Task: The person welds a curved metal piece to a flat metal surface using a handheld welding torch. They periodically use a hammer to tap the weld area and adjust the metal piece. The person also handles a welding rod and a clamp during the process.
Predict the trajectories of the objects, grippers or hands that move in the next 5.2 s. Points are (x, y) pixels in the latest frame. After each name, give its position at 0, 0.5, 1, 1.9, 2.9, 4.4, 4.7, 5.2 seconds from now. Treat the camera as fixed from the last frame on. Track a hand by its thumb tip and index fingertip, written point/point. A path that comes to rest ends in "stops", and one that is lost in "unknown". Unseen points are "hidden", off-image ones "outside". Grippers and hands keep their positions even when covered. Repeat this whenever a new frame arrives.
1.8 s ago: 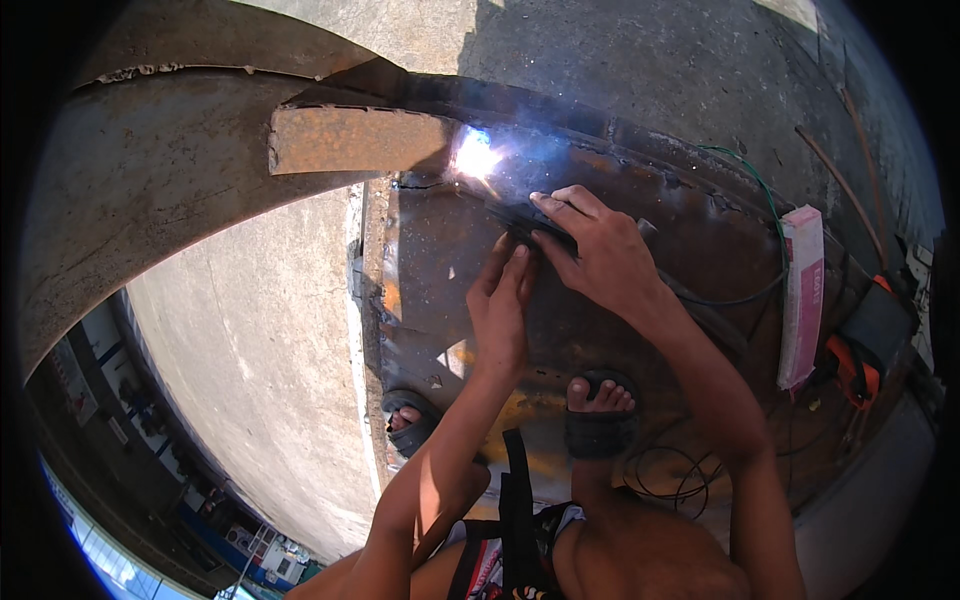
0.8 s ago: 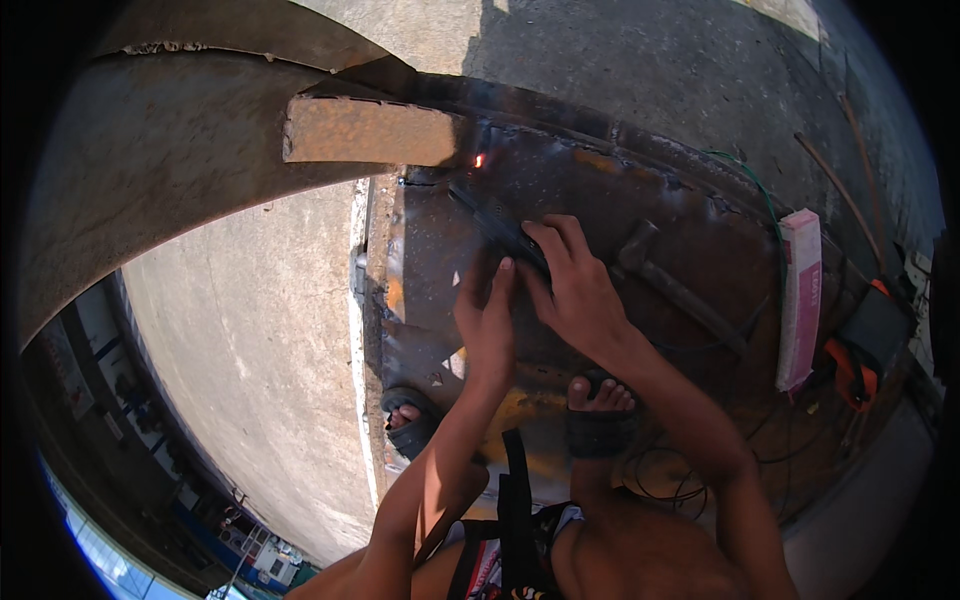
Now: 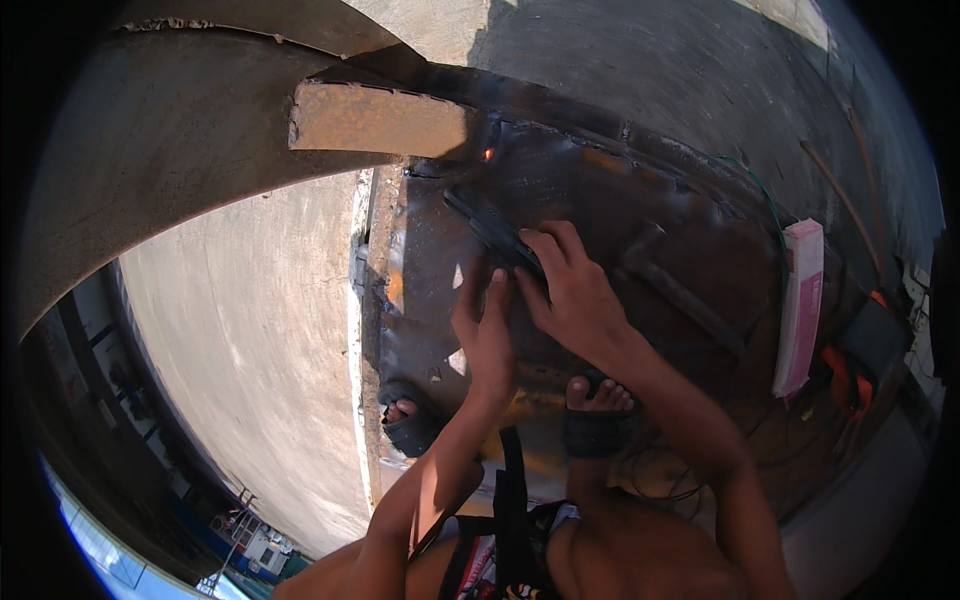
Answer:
black electrode holder: (495, 232) (512, 253) (501, 216) (502, 219) (492, 214) (751, 113) (803, 117) (789, 136)
left hand: (496, 272)/(485, 256) (511, 291)/(497, 268) (498, 258)/(497, 241) (496, 257)/(492, 236) (488, 260)/(486, 242) (588, 355)/(592, 333) (596, 353)/(601, 335) (602, 343)/(612, 330)
right hand: (526, 275)/(529, 235) (539, 290)/(535, 243) (522, 263)/(521, 211) (522, 266)/(524, 211) (516, 269)/(516, 216) (775, 205)/(780, 152) (804, 162)/(818, 122) (788, 166)/(796, 149)

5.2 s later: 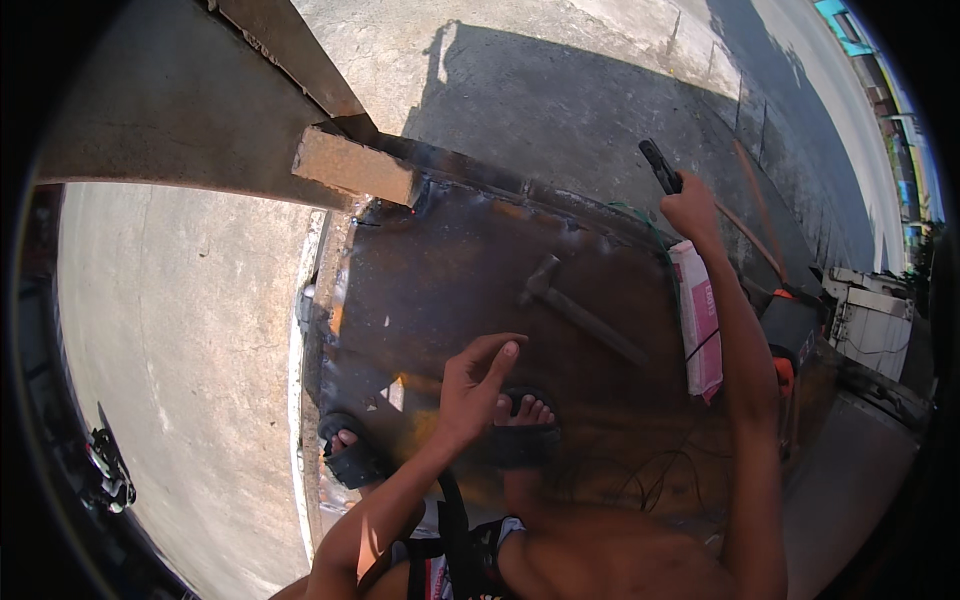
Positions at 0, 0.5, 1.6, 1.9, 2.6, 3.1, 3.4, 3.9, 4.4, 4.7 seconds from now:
black electrode holder: (665, 171) (537, 311) (488, 358) (476, 360) (479, 355) (479, 351) (471, 350) (469, 354) (458, 362) (455, 362)
long grey welding rod: hidden hidden hidden hidden hidden hidden hidden (778, 432) (587, 260) (565, 248)
left hand: (510, 346)/(518, 339) (552, 321)/(536, 323) (519, 376)/(496, 338) (503, 375)/(480, 343) (505, 366)/(486, 347) (505, 360)/(487, 343) (498, 359)/(483, 341) (492, 359)/(493, 331) (495, 360)/(496, 363) (491, 358)/(492, 365)
right hand: (664, 196)/(673, 181) (522, 387)/(548, 314) (709, 396)/(708, 394) (700, 404)/(701, 403) (598, 404)/(624, 389) (499, 407)/(526, 394) (500, 410)/(526, 394) (714, 397)/(718, 386) (479, 329)/(479, 318) (466, 331)/(467, 317)

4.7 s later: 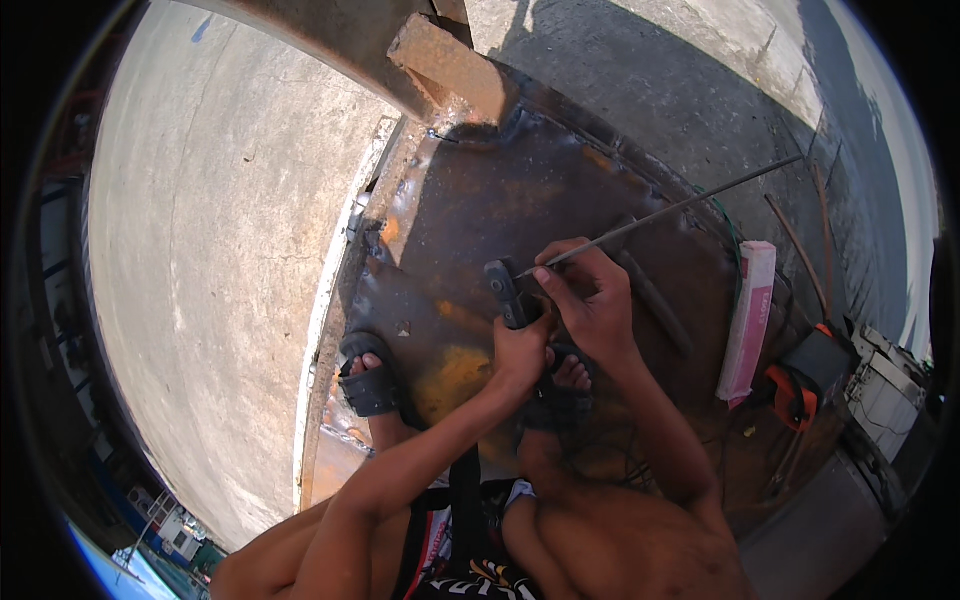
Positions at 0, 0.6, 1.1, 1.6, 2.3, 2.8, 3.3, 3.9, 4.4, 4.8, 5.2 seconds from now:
black electrode holder: (511, 304) (525, 302) (707, 365) (718, 423) (640, 301) (689, 334) (678, 287) (634, 265) (624, 262) (629, 264) (631, 269)
long grey welding rod: (663, 213) (668, 213) (758, 286) (601, 295) (462, 227) (550, 223) (539, 186) (515, 166) stops
left hand: (550, 309)/(550, 317) (562, 312)/(561, 314) (708, 409)/(681, 327) (533, 302)/(574, 301) (431, 214)/(448, 220) (518, 196)/(530, 201) (608, 250)/(613, 232) (648, 302)/(639, 272) (635, 296)/(635, 279) (639, 299)/(639, 286) (643, 302)/(643, 289)
right hand: (540, 272)/(544, 258) (555, 279)/(559, 253) (607, 400)/(630, 329) (680, 460)/(704, 386) (605, 364)/(640, 284) (648, 397)/(692, 309) (651, 355)/(694, 243) (617, 316)/(653, 223) (613, 311)/(642, 218) (622, 315)/(646, 222) (625, 318)/(649, 226)

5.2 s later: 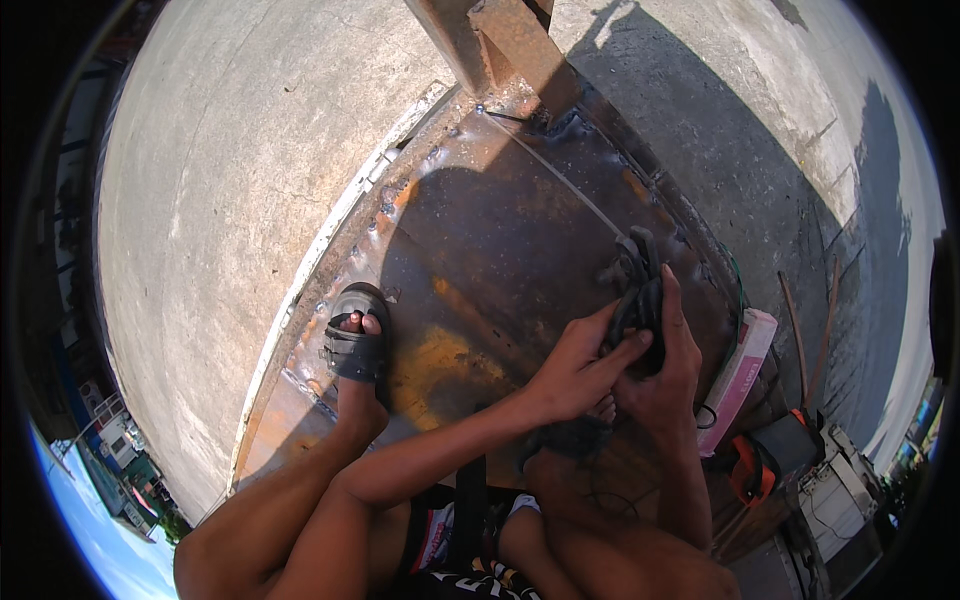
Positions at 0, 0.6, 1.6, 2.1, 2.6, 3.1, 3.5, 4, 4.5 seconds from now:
black electrode holder: (641, 300) (649, 277) (663, 272) (651, 278) (644, 274) (646, 276) (649, 282) (642, 276) (647, 282)
long grey welding rod: (557, 172) (556, 156) (565, 149) (559, 157) stops
left hand: (643, 335)/(646, 323) (627, 310)/(636, 298) (625, 304)/(633, 278) (615, 303)/(632, 280) (608, 299)/(629, 280) (609, 303)/(629, 282) (609, 307)/(640, 302) (605, 300)/(630, 281) (607, 305)/(637, 294)
right hand: (620, 347)/(672, 262) (615, 326)/(672, 243) (626, 320)/(688, 237) (612, 325)/(679, 238) (603, 326)/(671, 234) (606, 326)/(676, 238) (610, 333)/(679, 242) (603, 327)/(670, 236) (609, 332)/(677, 241)

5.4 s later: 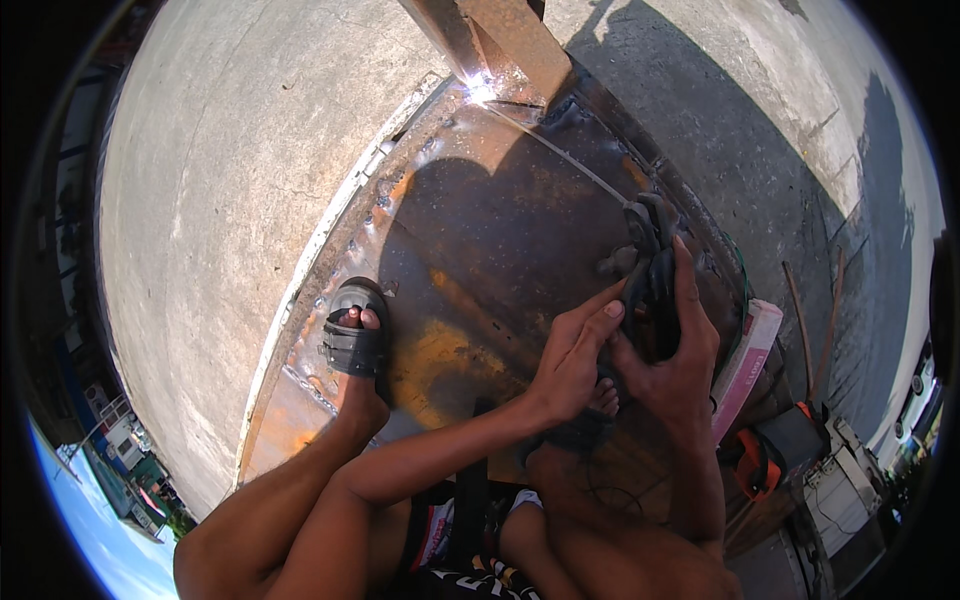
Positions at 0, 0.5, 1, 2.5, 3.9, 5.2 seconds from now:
left hand: (610, 299)/(641, 295) (610, 298)/(640, 294) (615, 304)/(637, 286) (612, 299)/(634, 273) (607, 299)/(635, 290) (607, 300)/(632, 289)

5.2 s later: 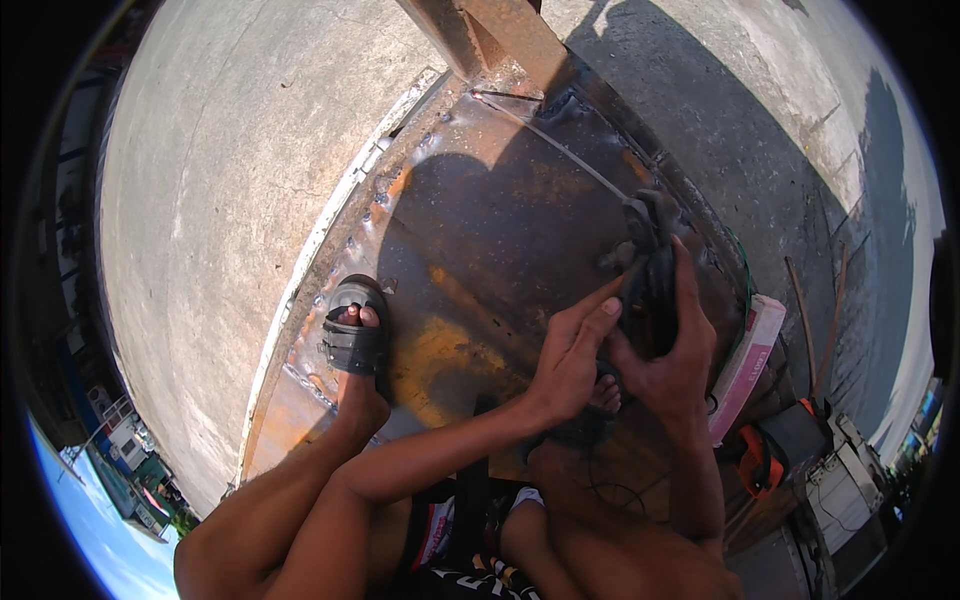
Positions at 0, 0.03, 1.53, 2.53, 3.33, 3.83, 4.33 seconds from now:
black electrode holder: (650, 270) (649, 270) (643, 269) (646, 271) (642, 268) (634, 311) (664, 335)
long grey welding rod: (554, 142) (553, 143) (551, 144) (554, 143) (552, 144) (511, 181) (586, 190)
left hand: (607, 297)/(633, 285) (606, 296)/(632, 284) (606, 295)/(628, 271) (606, 297)/(627, 271) (607, 297)/(627, 272) (647, 358)/(639, 297) (661, 360)/(668, 341)
right hand: (609, 323)/(679, 233) (608, 323)/(678, 232) (604, 320)/(673, 230) (603, 321)/(676, 231) (602, 320)/(671, 229) (603, 372)/(674, 266) (635, 371)/(701, 297)

